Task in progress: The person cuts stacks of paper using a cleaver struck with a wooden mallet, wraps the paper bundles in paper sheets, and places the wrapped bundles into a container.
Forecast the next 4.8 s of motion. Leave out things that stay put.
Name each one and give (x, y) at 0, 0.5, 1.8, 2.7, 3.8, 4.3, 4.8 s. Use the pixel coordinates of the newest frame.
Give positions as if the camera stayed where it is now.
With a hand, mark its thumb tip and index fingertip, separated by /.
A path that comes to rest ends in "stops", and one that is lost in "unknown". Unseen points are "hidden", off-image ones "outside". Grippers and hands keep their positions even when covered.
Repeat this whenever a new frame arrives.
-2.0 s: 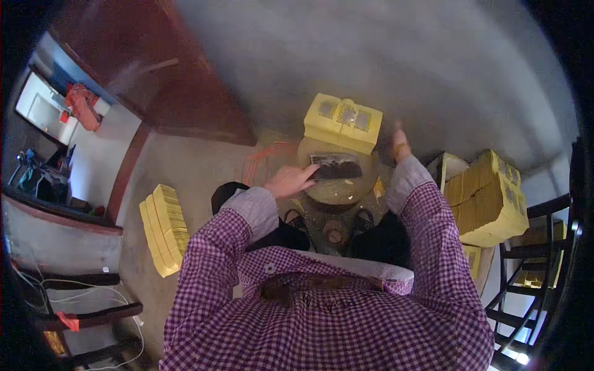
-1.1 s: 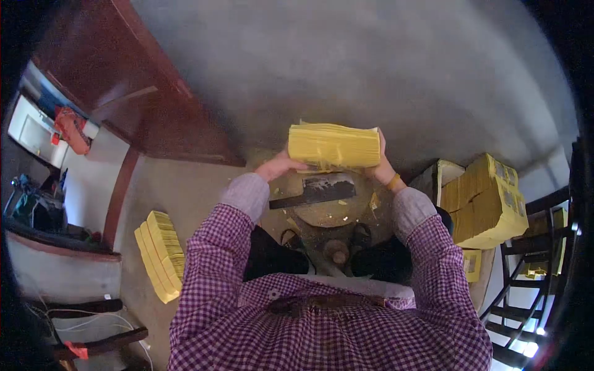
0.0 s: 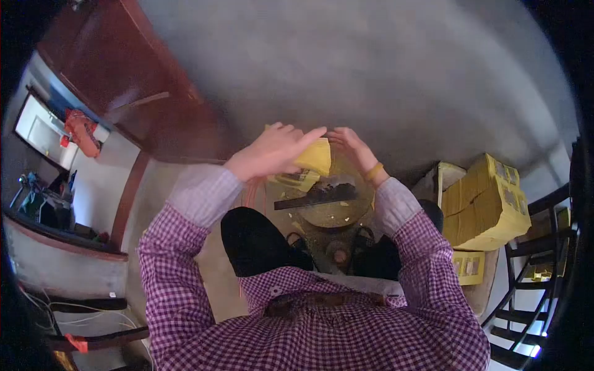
stack of yellow paper with silver foil squares: (304, 160) (327, 142) (332, 144) (332, 144) (325, 150) stops
dark metal cleaver: (325, 194) (325, 194) (326, 192) (322, 161) stops
wooden mallet: (339, 254) (339, 254) (339, 254) (339, 254) (345, 260) (376, 258) (351, 143)
left hand: (296, 168)/(323, 130) (302, 135)/(303, 136) (301, 212)/(294, 193) (313, 191)/(309, 182) (314, 187)/(310, 190) (314, 184)/(311, 189) (317, 180)/(316, 183)
right hand: (342, 134)/(332, 132) (381, 135)/(354, 141) (344, 145)/(346, 132) (346, 156)/(348, 137) (342, 268)/(344, 265) (396, 285)/(389, 284) (371, 187)/(381, 181)

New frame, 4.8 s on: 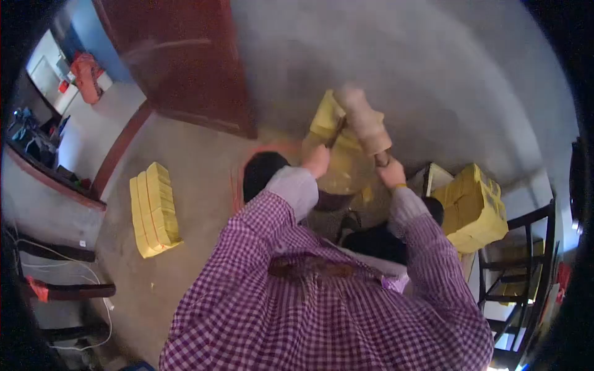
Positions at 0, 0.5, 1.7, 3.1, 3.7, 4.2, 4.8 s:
wooden mallet: (365, 123) (365, 131) (376, 101) (319, 174) (350, 225) (329, 218) (338, 214)
left hand: (329, 149)/(325, 152) (331, 161)/(326, 166) (325, 162)/(323, 161) (316, 202)/(322, 192) (327, 167)/(328, 169) (328, 157)/(326, 157) (321, 160)/(319, 157)
right hand: (377, 162)/(384, 160) (380, 168)/(384, 163) (386, 148)/(389, 145) (345, 229)/(350, 219) (390, 240)/(395, 224) (329, 220)/(333, 217) (352, 138)/(354, 118)

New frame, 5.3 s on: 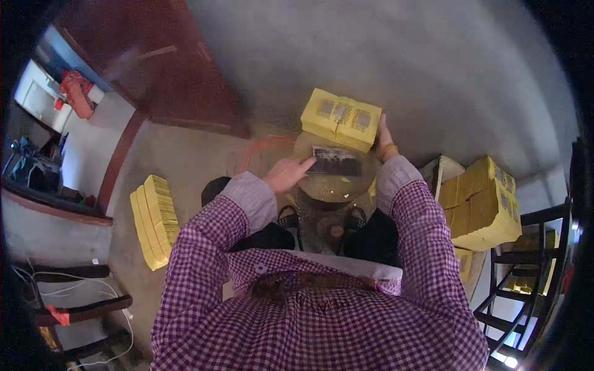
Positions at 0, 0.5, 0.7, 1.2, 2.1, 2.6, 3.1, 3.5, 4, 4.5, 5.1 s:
stack of yellow paper with silver foil squares: (341, 120) (315, 106) (310, 133) (328, 99) (334, 286) (331, 292) (332, 290) (331, 288) (337, 289) stops
left hand: (307, 175)/(314, 160) (341, 130)/(360, 108) (314, 130)/(348, 98) (300, 125)/(327, 56) (296, 276)/(303, 254) (320, 285)/(320, 271) (335, 271)/(328, 258) (328, 280)/(325, 269) (328, 299)/(333, 275) (334, 279)/(333, 263) (337, 195)/(333, 199)
right hand: (383, 114)/(366, 118) (338, 123)/(354, 104) (315, 142)/(329, 111) (384, 101)/(365, 104) (371, 285)/(366, 269) (358, 295)/(358, 275) (349, 273)/(355, 258) (345, 276)/(347, 269) (353, 284)/(353, 260) (364, 283)/(366, 271) (439, 204)/(396, 199)

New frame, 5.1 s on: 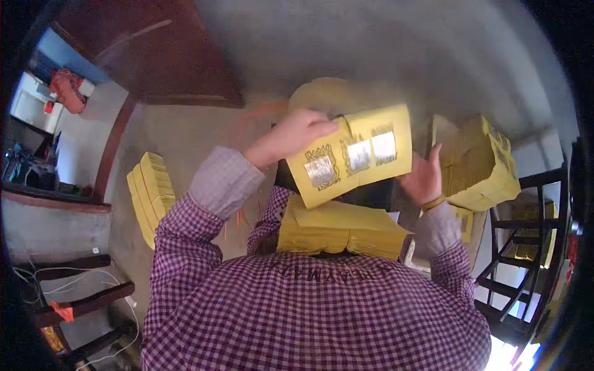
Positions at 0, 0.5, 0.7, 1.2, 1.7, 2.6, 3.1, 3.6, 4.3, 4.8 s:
stack of yellow paper with silver foil squares: (342, 227) (343, 225) (341, 226) (339, 224) (341, 227) (335, 219) (341, 220) (348, 183) (344, 63) (342, 81)
left hand: (335, 127)/(331, 136) (327, 143)/(331, 148) (349, 174)/(359, 130) (346, 202)/(340, 184) (340, 201)/(335, 195) (290, 177)/(299, 173) (283, 199)/(293, 185) (310, 200)/(306, 165) (318, 62)/(315, 50) (321, 96)/(318, 91)
right hand: (435, 139)/(393, 137) (394, 135)/(381, 129) (381, 169)/(373, 151) (357, 198)/(359, 186) (355, 202)/(355, 200) (368, 236)/(349, 209) (383, 214)/(387, 189) (384, 204)/(389, 178) (371, 76)/(378, 57) (361, 103)/(369, 83)

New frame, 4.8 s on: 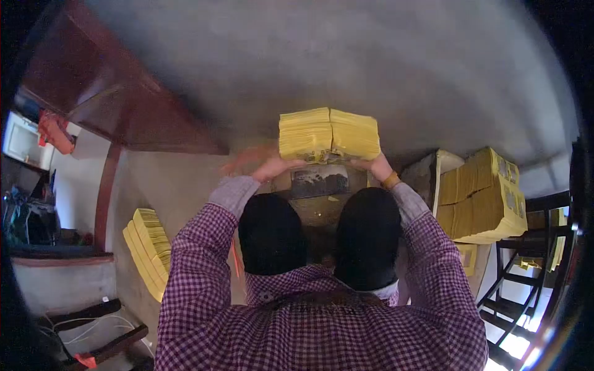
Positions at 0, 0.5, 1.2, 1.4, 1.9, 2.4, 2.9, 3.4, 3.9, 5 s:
left hand: (306, 163)/(302, 150) (302, 124)/(304, 125) (346, 159)/(354, 121) (341, 157)/(350, 125) (343, 150)/(344, 121) (290, 99)/(271, 90) (230, 112)/(213, 107) (235, 111)/(218, 108) (242, 112)/(225, 108) (340, 147)/(349, 128)
right hand: (354, 163)/(361, 132) (363, 124)/(362, 127) (365, 144)/(364, 146) (364, 143)/(362, 144) (362, 143)/(360, 145) (367, 141)/(367, 144) (363, 143)/(365, 145) (362, 142)/(363, 145) (361, 136)/(363, 143) (360, 139)/(357, 137)

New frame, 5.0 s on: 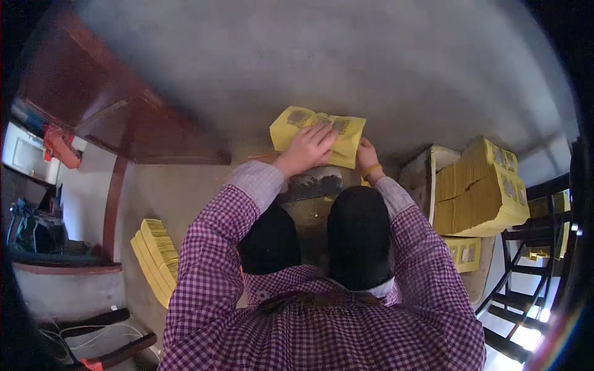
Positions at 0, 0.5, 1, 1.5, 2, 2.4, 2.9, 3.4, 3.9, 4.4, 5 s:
stack of yellow paper with silver foil squares: (318, 135) (319, 136) (319, 141) (316, 151) (314, 135) (314, 136) (317, 146) (341, 103) (457, 231) (470, 267) (469, 259)
left hand: (329, 148)/(336, 129) (329, 162)/(334, 139) (290, 156)/(288, 139) (293, 179)/(291, 169) (289, 130)/(292, 136) (280, 128)/(291, 132) (284, 157)/(284, 141) (297, 140)/(307, 128) (417, 262)/(424, 239) (352, 260)/(355, 260) (347, 257)/(350, 258)
right hand: (352, 140)/(349, 139) (362, 131)/(348, 131) (348, 162)/(355, 134) (338, 177)/(348, 140) (346, 129)/(341, 133) (347, 132)/(346, 129) (347, 167)/(352, 135) (425, 135)/(385, 117) (474, 256)/(472, 237) (476, 280)/(474, 268) (476, 270)/(473, 259)

